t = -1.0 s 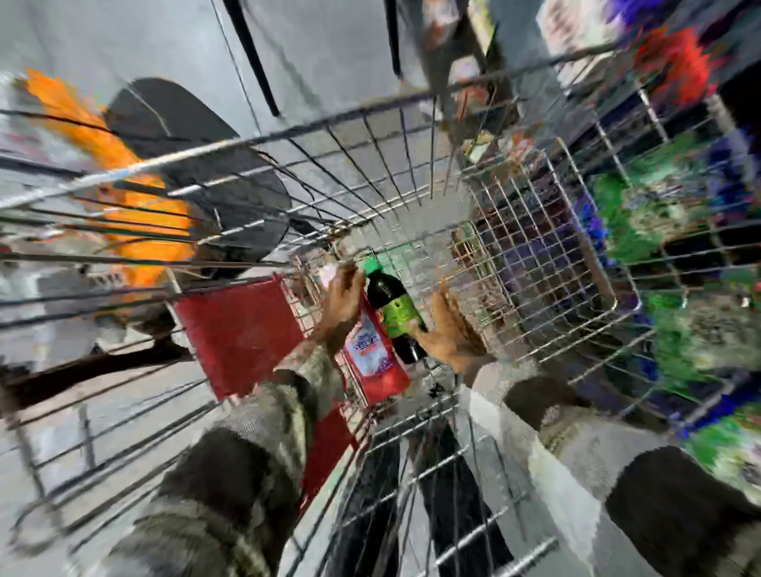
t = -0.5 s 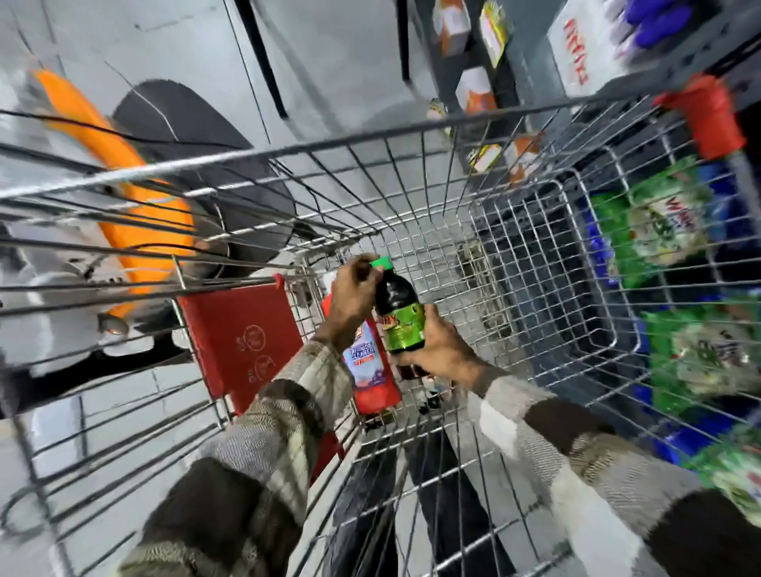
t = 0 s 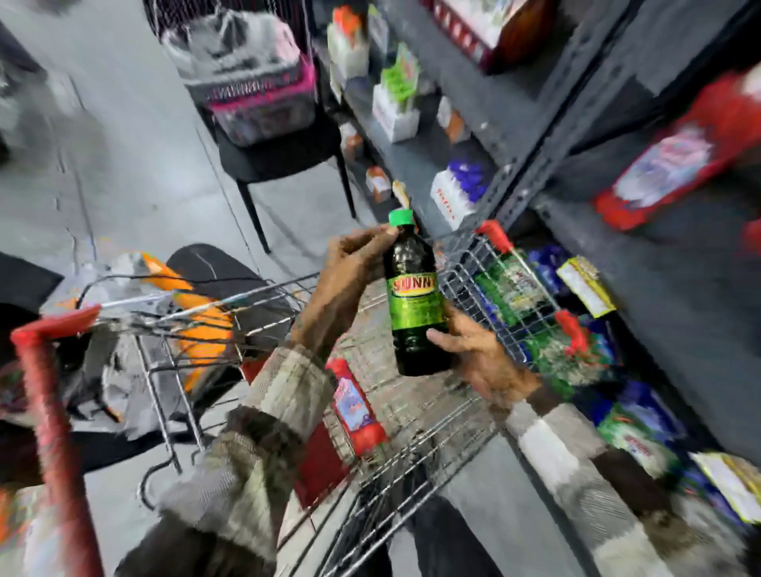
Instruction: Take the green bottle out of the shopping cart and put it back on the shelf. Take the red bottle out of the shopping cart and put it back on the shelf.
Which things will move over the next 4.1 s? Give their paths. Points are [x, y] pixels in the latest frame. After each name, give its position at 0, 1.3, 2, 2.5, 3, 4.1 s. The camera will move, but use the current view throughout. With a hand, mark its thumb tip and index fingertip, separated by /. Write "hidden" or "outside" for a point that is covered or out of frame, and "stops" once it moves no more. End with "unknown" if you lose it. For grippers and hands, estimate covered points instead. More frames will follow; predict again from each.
dark Sunny bottle with green cap and label: [415, 297] outside hidden hidden hidden outside
red Harpic bottle with white cap: [354, 408] [354, 408] [354, 408] [349, 403] [355, 397] [648, 303]
left hand: [396, 239]/[407, 240] outside [417, 310]/[414, 305] unknown
right hand: [424, 346]/[406, 309] outside [450, 350]/[465, 316] [354, 407]/[366, 400] [357, 416]/[362, 408] [627, 342]/[619, 328]

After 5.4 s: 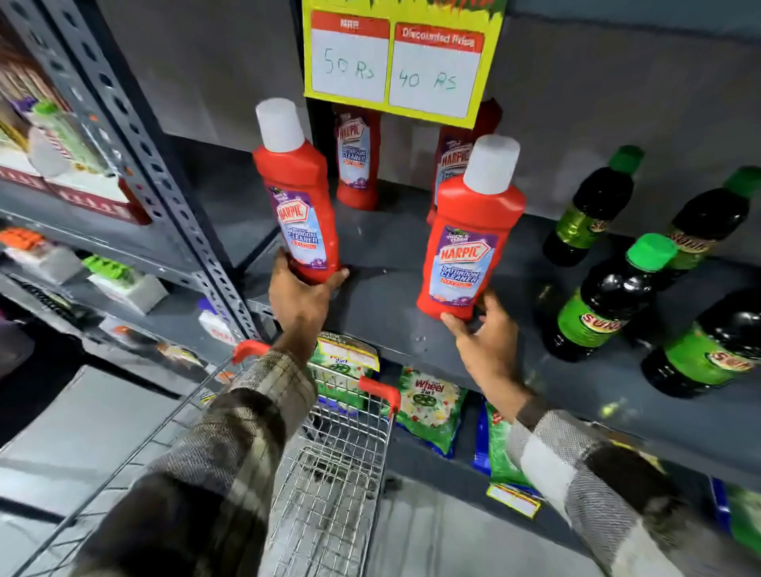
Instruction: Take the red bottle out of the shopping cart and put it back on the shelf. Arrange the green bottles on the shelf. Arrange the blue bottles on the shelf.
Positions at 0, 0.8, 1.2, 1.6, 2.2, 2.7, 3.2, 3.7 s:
dark Sunny bottle with green cap and label: [604, 303] [604, 303] [604, 303] [604, 303] [588, 296] [597, 301] stops
red Harpic bottle with white cap: [468, 238] [442, 232] [434, 236] [434, 236] [434, 236] [434, 236] hidden hidden
red Harpic bottle with white cap: [297, 202] [302, 202] [300, 220] [300, 220] [300, 220] [300, 220] hidden hidden
dark Sunny bottle with green cap and label: [711, 345] [711, 345] [711, 345] [711, 345] [721, 334] stops
left hand: [351, 269]/[302, 254] [345, 271]/[305, 257] [505, 341]/[444, 301] [616, 356]/[548, 300] [612, 348]/[555, 327] [752, 421]/[656, 360] outside outside
right hand: [442, 319]/[460, 295] [420, 310]/[447, 286] [528, 379]/[565, 341] [657, 380]/outside [663, 372]/[737, 353] outside outside outside

